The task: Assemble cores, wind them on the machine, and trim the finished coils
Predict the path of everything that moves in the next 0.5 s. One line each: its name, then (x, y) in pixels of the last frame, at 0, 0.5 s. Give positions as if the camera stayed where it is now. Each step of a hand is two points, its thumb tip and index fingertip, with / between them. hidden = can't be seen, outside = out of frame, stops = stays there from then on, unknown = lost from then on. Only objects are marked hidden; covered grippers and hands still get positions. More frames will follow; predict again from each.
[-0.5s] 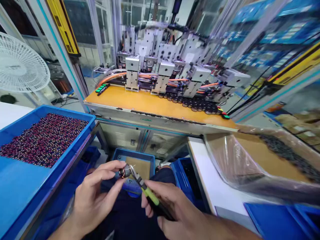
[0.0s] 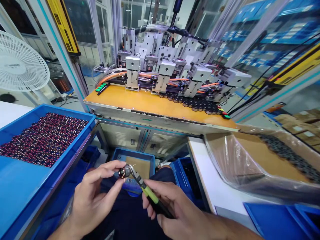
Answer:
green-handled cutting pliers: (148, 191) (151, 181)
left hand: (118, 183)/(112, 174) (119, 177)/(107, 164)
right hand: (153, 225)/(147, 208) (152, 207)/(140, 176)

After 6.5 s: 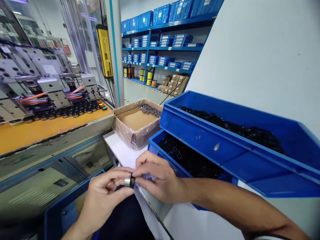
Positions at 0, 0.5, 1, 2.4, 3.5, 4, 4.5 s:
silver metal stator core: (128, 181) (129, 174) (125, 176) (126, 180) (120, 184) (108, 185) (98, 186)
black plastic end cap: (133, 181) (132, 173) (129, 177) (129, 182) hidden hidden hidden
left hand: (134, 188)/(131, 175) (132, 182)/(128, 166) (132, 185)/(128, 168) (132, 192)/(129, 173) (126, 198)/(120, 181) (118, 196)/(116, 177) (107, 196)/(104, 175)
right hand: (135, 177)/(133, 178) (136, 176)/(128, 170) (131, 178)/(128, 172) (132, 187)/(129, 177) unknown

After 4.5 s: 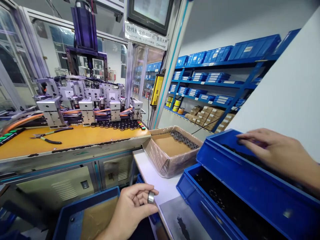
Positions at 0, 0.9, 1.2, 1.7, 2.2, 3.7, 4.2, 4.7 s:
silver metal stator core: (151, 197) (173, 203) (173, 208) (180, 209) (182, 206) (111, 128) hidden hidden
left hand: (161, 211)/(155, 189) (177, 216)/(178, 193) (179, 222)/(177, 197) (177, 213)/(182, 202) (178, 207)/(177, 191) (115, 127)/(112, 125) (134, 126)/(132, 121) (174, 152)/(172, 150)

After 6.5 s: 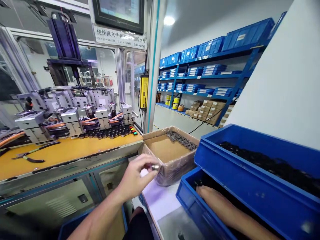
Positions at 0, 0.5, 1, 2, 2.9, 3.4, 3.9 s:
silver metal stator core: (155, 167) (115, 222) (148, 226) (166, 227) (162, 236) outside (168, 239)
black plastic end cap: hidden hidden (171, 219) (172, 230) (168, 239) outside outside
left hand: (157, 169)/(160, 164) (118, 231)/(117, 215) outside/(150, 226) outside/(169, 215) outside/(165, 224) outside/(167, 228) outside/(168, 226)
right hand: (198, 196)/(200, 205) (206, 196)/(201, 200) (167, 221)/(173, 224) (175, 231)/(173, 226) outside/(170, 233) outside/(170, 235) outside/(170, 231)

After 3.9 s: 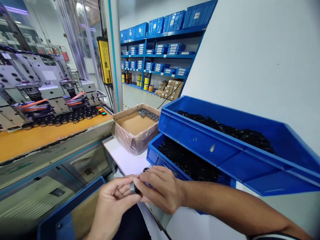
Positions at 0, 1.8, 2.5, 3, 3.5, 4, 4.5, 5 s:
silver metal stator core: (134, 188) (106, 191) (113, 189) (114, 179) (129, 187) (125, 193) (126, 192) (133, 194)
black plastic end cap: hidden hidden hidden (156, 147) (134, 187) (131, 194) (133, 193) (133, 190)
left hand: (139, 197)/(134, 180) (116, 203)/(115, 183) (116, 198)/(114, 183) (120, 188)/(116, 172) (135, 197)/(133, 178) (135, 202)/(128, 181) (134, 201)/(129, 181) (133, 199)/(135, 189)

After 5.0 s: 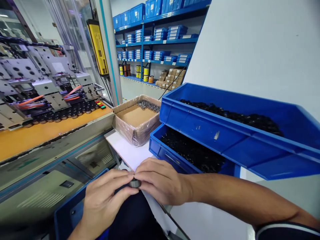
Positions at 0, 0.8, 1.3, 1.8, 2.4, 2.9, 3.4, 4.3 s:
silver metal stator core: (134, 183) (135, 183) (134, 175) (134, 178) (65, 125) hidden hidden hidden
black plastic end cap: (134, 179) (135, 179) (133, 170) (134, 174) hidden hidden hidden hidden
left hand: (134, 188)/(136, 179) (137, 185)/(136, 175) (128, 172)/(132, 161) (133, 179)/(135, 174) (70, 123)/(66, 123) (105, 112)/(103, 109) (143, 113)/(142, 110) (120, 153)/(122, 147)
right hand: (139, 183)/(134, 179) (139, 181)/(134, 178) (136, 177)/(134, 172) (137, 179)/(133, 176) (159, 137)/(157, 138) (167, 147)/(166, 151) (173, 146)/(168, 149) (160, 133)/(158, 137)

